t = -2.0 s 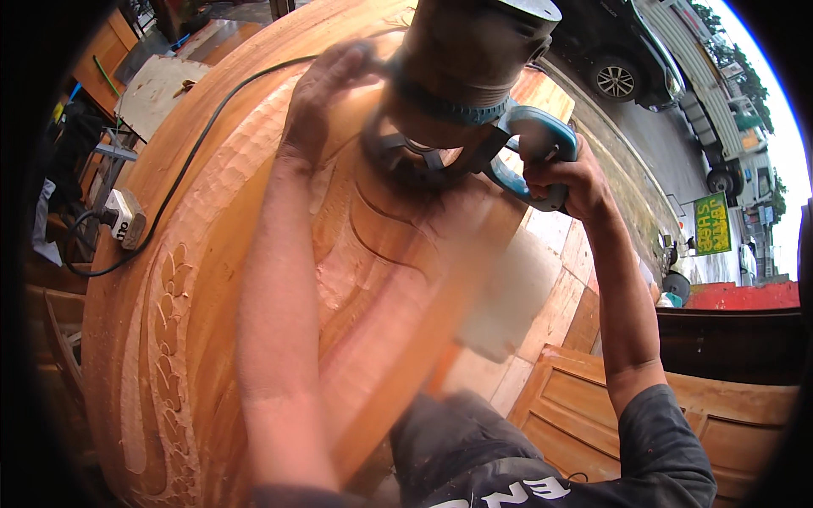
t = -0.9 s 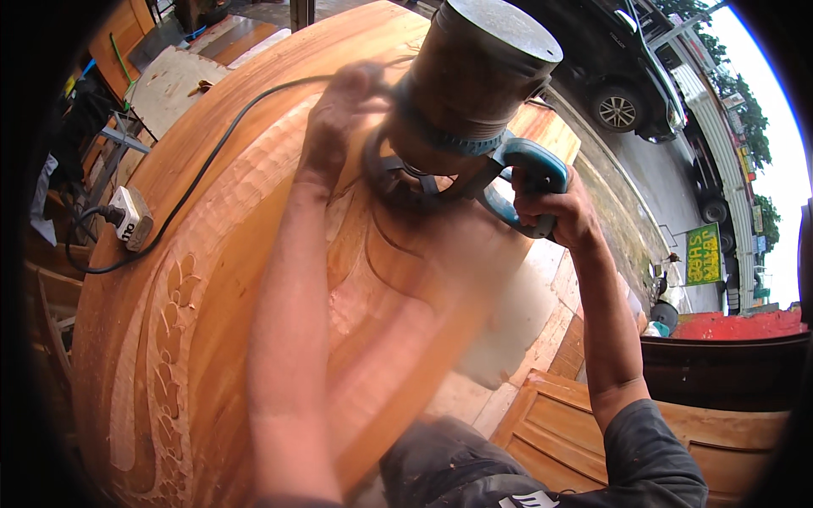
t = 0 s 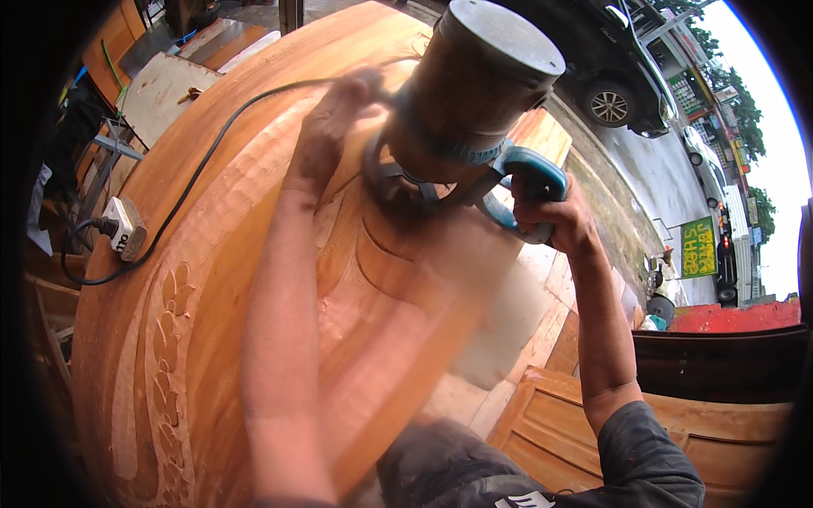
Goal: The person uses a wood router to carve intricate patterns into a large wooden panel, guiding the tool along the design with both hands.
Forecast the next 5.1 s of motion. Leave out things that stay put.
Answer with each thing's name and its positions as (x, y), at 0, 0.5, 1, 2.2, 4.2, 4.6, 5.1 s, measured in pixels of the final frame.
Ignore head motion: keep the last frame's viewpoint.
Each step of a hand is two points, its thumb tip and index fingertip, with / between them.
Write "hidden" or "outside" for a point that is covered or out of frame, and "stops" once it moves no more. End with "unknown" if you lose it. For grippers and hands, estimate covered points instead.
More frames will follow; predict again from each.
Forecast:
gray and teal wood router: (457, 130) (463, 138) (447, 124) (477, 142) (471, 127) (459, 122) (451, 117)
left hand: (359, 80)/(379, 73) (369, 93)/(384, 86) (351, 81)/(374, 79) (385, 90)/(389, 85) (373, 80)/(381, 75) (355, 80)/(355, 68) (349, 78)/(343, 67)
right hand: (525, 213)/(517, 193) (511, 224)/(510, 204) (512, 208)/(506, 190) (540, 220)/(532, 199) (533, 202)/(525, 182) (527, 194)/(517, 176) (520, 188)/(509, 171)

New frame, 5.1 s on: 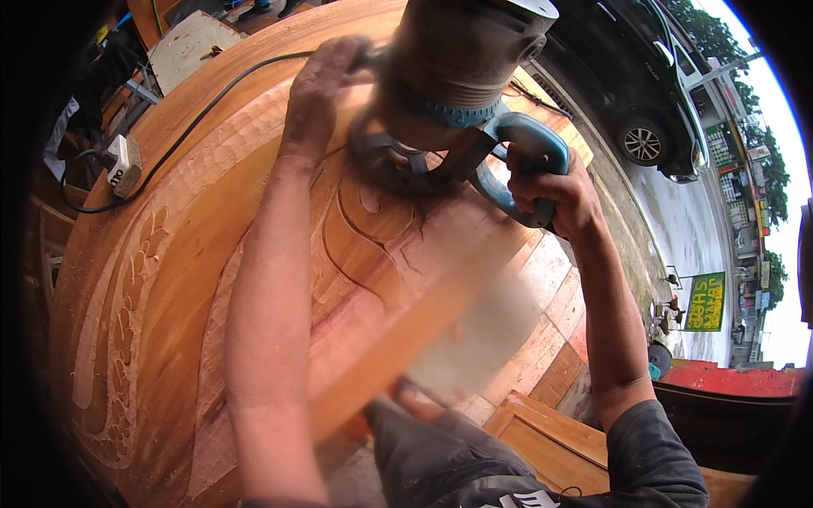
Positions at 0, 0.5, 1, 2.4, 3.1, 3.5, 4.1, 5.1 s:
gray and teal wood router: (452, 97) (454, 96) (465, 101) (493, 126) (500, 132) (489, 122) (477, 108) (478, 103)
left hand: (350, 45)/(353, 38) (353, 41)/(371, 43) (361, 44)/(383, 48) (393, 56)/(407, 60) (401, 63)/(418, 58) (394, 58)/(410, 53) (378, 52)/(393, 45) (379, 50)/(396, 43)
right hand: (520, 185)/(511, 165) (523, 184)/(514, 162) (529, 191)/(521, 169) (547, 219)/(542, 193) (556, 221)/(549, 197) (551, 212)/(543, 188) (540, 195)/(532, 174) (541, 187)/(533, 165)

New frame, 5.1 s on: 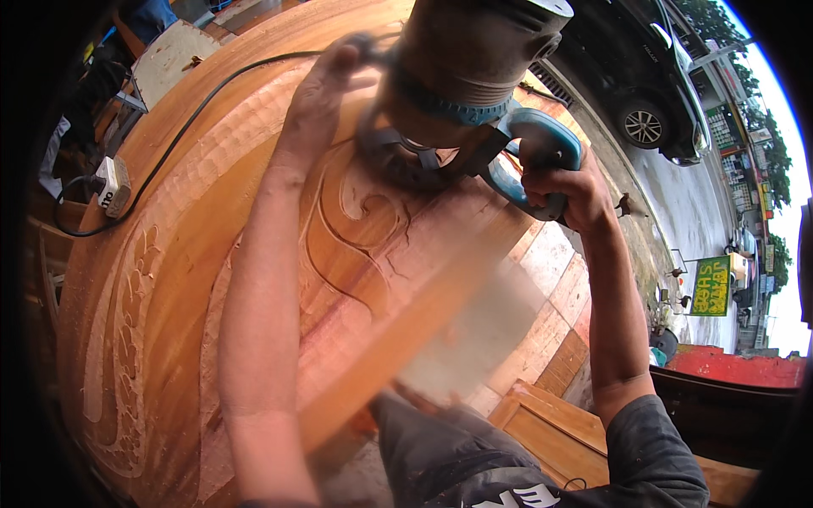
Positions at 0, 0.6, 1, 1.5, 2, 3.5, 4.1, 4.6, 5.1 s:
gray and teal wood router: (460, 97) (471, 108) (471, 115) (477, 121) (488, 127) (458, 94) (460, 92) (460, 93) (466, 99)
left hand: (349, 49)/(371, 38) (362, 54)/(372, 45) (369, 56)/(379, 51) (375, 60)/(386, 55) (384, 66)/(402, 52) (363, 44)/(383, 41) (368, 46)/(386, 42) (368, 45)/(388, 44) (376, 48)/(391, 47)
right hand: (532, 183)/(523, 158) (540, 196)/(534, 175) (542, 203)/(536, 181) (545, 209)/(541, 187) (553, 216)/(548, 194) (532, 183)/(531, 179) (533, 185)/(528, 173) (536, 182)/(533, 174) (540, 189)/(536, 180)

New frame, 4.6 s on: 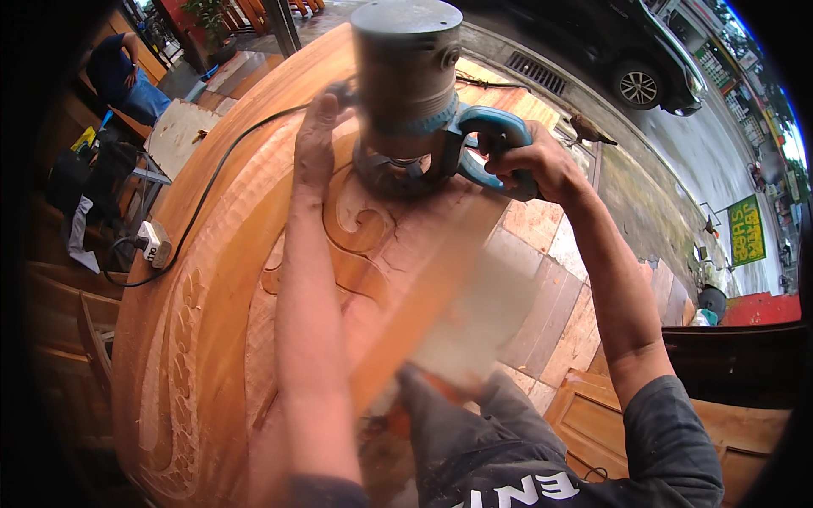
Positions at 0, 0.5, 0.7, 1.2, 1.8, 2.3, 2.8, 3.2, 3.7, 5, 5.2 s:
gray and teal wood router: (410, 110) (416, 114) (421, 115) (427, 119) (427, 112) (421, 108) (419, 105) (424, 108) (428, 109) (439, 108) (431, 107)
left hand: (329, 96)/(349, 87) (333, 97)/(352, 89) (335, 98)/(353, 92) (339, 99)/(356, 92) (343, 99)/(357, 90) (339, 97)/(351, 90) (337, 96)/(347, 88) (343, 97)/(353, 86) (345, 96)/(358, 87) (352, 93)/(366, 90) (350, 93)/(361, 86)
right hand: (495, 164)/(494, 158) (501, 169)/(499, 162) (506, 171)/(503, 163) (512, 175)/(508, 166) (513, 168)/(508, 159) (507, 161)/(505, 155) (503, 156)/(502, 149) (509, 158)/(503, 148) (515, 160)/(507, 148) (523, 158)/(516, 146) (517, 155)/(509, 143)

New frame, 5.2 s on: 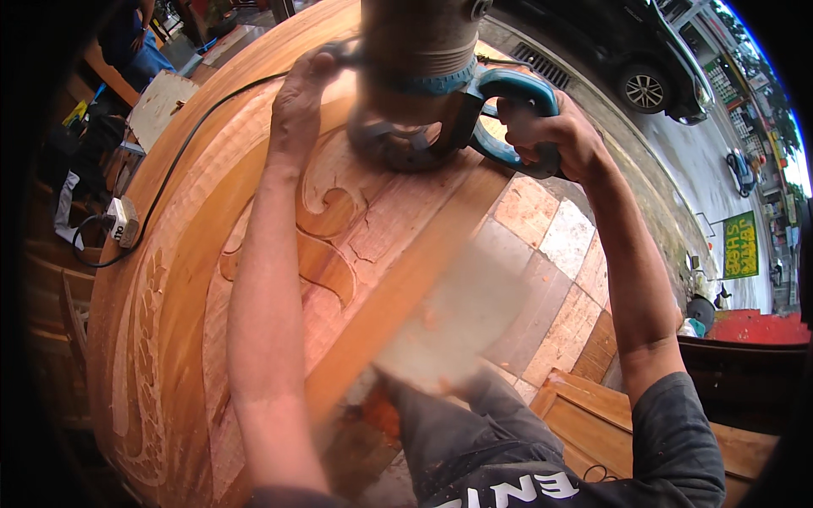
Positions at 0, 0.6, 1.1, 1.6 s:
gray and teal wood router: (420, 74) (431, 76) (438, 73) (439, 81)
left hand: (329, 54)/(345, 50) (337, 54)/(353, 47) (336, 61)/(351, 50) (276, 183)/(280, 152)

